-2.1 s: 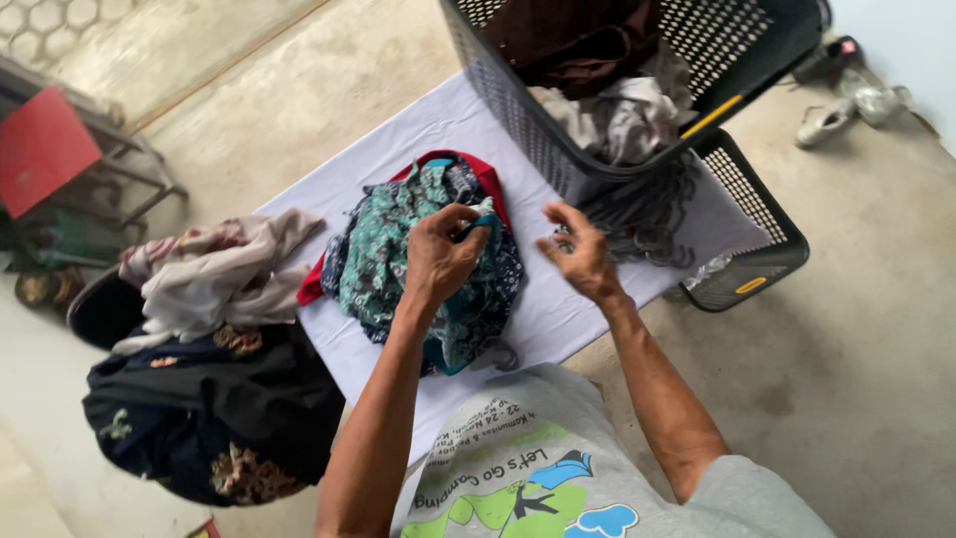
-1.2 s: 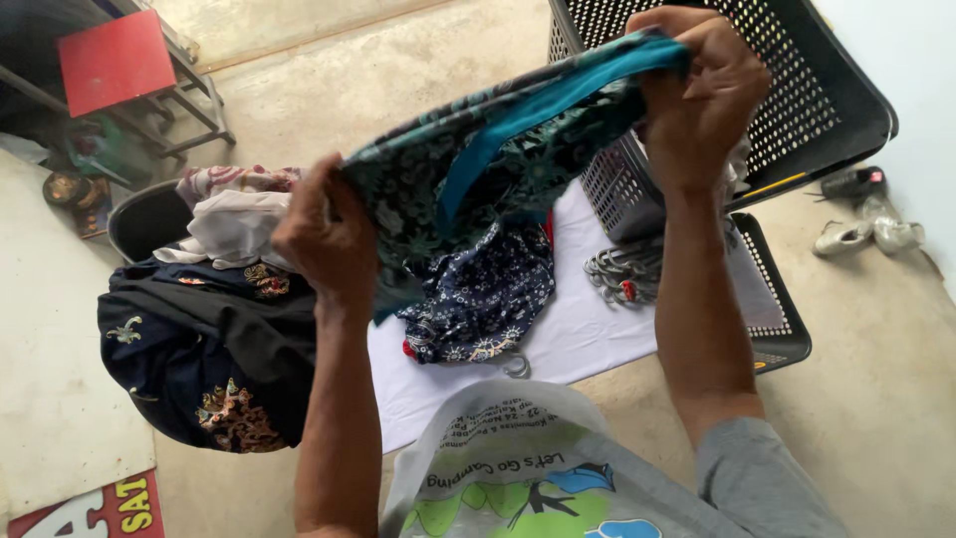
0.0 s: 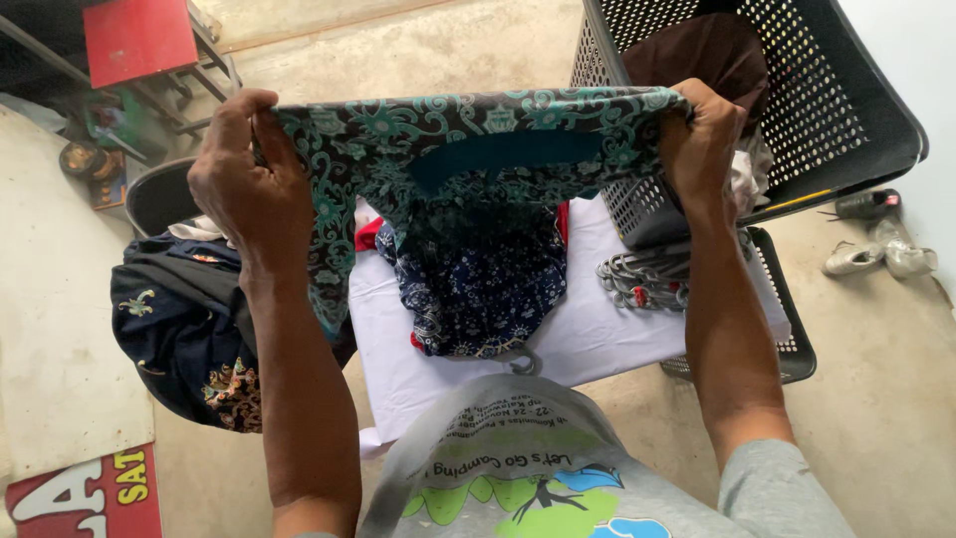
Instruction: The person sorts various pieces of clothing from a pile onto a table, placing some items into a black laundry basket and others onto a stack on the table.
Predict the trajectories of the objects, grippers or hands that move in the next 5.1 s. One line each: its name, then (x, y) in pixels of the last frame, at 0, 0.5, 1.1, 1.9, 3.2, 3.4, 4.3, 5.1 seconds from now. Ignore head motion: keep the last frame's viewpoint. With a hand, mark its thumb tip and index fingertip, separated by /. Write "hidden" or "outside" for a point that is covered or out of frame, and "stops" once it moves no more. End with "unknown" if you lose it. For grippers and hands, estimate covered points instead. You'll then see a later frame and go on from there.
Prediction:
teal patterned shirt: (463, 157) (469, 140) (459, 203) (456, 251) (452, 249) (453, 243) (459, 234) (510, 295)
left hand: (261, 114)/(264, 97) (209, 104)/(216, 89) (244, 204)/(266, 191) (335, 178)/(341, 173) (447, 349)/(445, 341) (439, 348)/(436, 339) (489, 327)/(481, 332) (507, 343)/(505, 321)
right hand: (667, 92)/(663, 101) (739, 74)/(735, 77) (692, 175)/(691, 172) (556, 153)/(560, 134) (506, 347)/(505, 326) (517, 326)/(511, 321) (491, 307)/(488, 301) (510, 337)/(502, 271)

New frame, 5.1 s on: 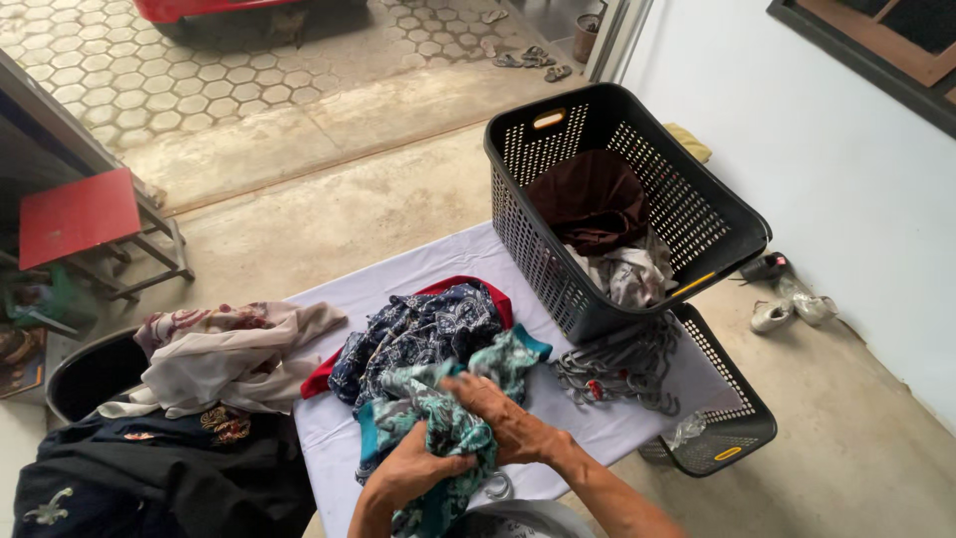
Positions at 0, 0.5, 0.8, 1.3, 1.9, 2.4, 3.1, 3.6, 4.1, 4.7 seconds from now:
teal patterned shirt: (445, 418) (466, 413) (428, 392) (469, 384) (590, 232) (627, 135) (565, 202) stops
navy floral garment: (418, 336) (418, 336) (418, 336) (418, 336) (418, 336) (418, 336) (440, 355) (431, 373) (446, 384) (468, 417)
left hand: (466, 458)/(462, 434) (465, 451)/(442, 383) (436, 413)/(413, 374) (429, 399)/(427, 385) (454, 437)/(442, 421) (441, 444)/(430, 430) (451, 427)/(441, 419) (428, 442)/(395, 417) (412, 410)/(416, 412) (465, 446)/(464, 427)
right hand: (468, 450)/(450, 385) (478, 374)/(455, 362) (485, 392)/(466, 354) (524, 374)/(466, 375) (606, 258)/(591, 240) (629, 155)/(651, 142) (482, 357)/(488, 336) (439, 352)/(447, 333) (464, 415)/(454, 412) (460, 380)/(482, 354)

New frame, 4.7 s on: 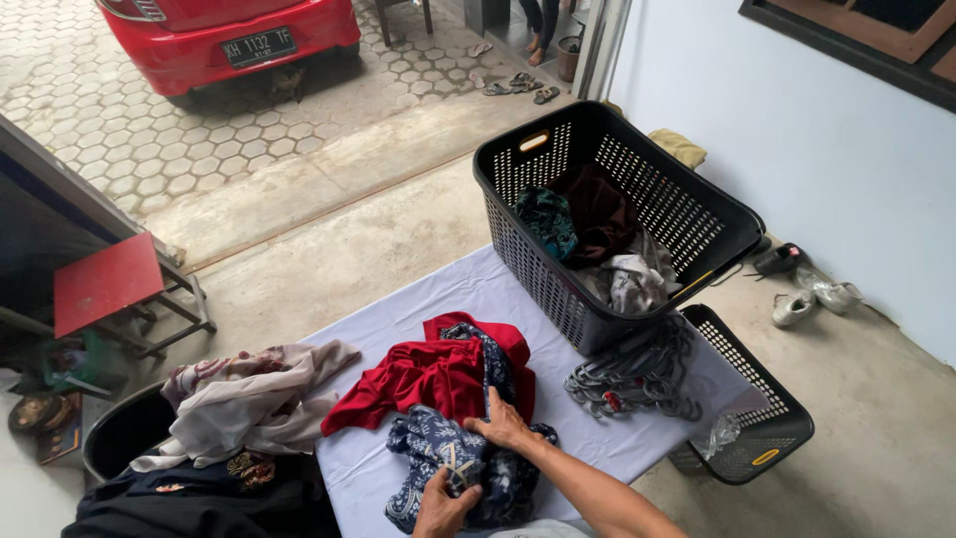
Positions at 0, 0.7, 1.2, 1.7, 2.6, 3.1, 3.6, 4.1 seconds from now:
navy floral garment: (463, 456) (416, 405) (416, 468) (408, 527) (320, 423) (351, 424) (334, 435) (325, 409)
gray plastic hanger: hidden hidden hidden hidden (456, 392) (440, 360) (476, 364) (433, 392)
left hand: (475, 484)/(472, 464) (394, 468)/(367, 480) (431, 433)/(432, 421) (445, 433)/(446, 415) (403, 392)/(392, 386) (341, 380)/(343, 364) (331, 393)/(340, 380) (396, 401)/(374, 400)
right hand: (464, 415)/(483, 386) (489, 318)/(478, 312) (468, 399)/(456, 403) (451, 461)/(434, 423) (510, 264)/(500, 233) (483, 367)/(481, 373) (465, 370)/(454, 369) (445, 404)/(448, 400)

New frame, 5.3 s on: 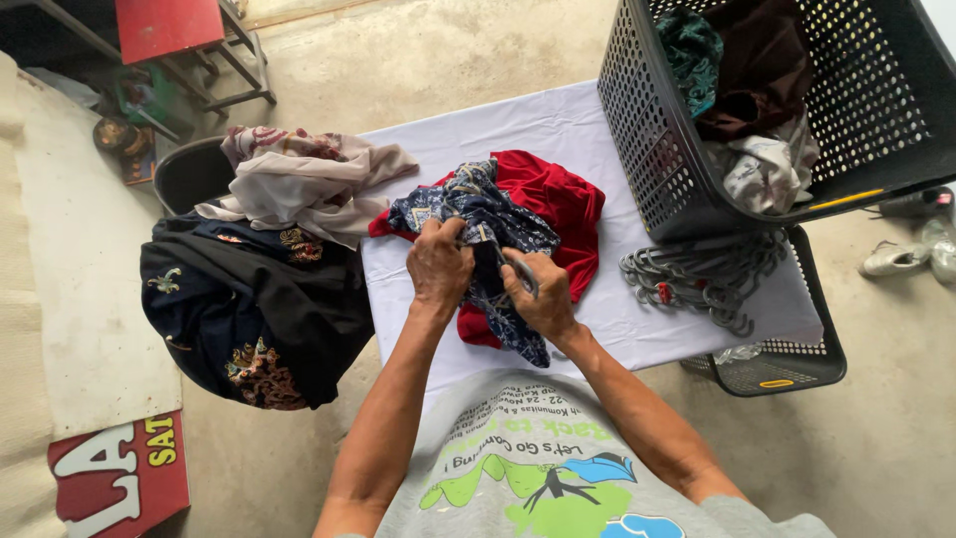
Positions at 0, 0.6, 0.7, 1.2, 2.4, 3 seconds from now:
navy floral garment: (481, 239) (482, 209) (483, 200) (486, 216) stops
gray plastic hanger: (511, 265) (521, 231) (519, 219) (512, 222) (511, 238) (514, 238)
left hand: (468, 241)/(461, 217) (490, 244)/(487, 213) (492, 247)/(491, 224) (503, 264)/(497, 254) (501, 280)/(486, 280) (465, 273)/(453, 258)
right hand: (505, 268)/(507, 251) (510, 225)/(509, 219) (512, 220)/(510, 214) (510, 228)/(505, 221) (518, 235)/(530, 227) (517, 234)/(538, 222)

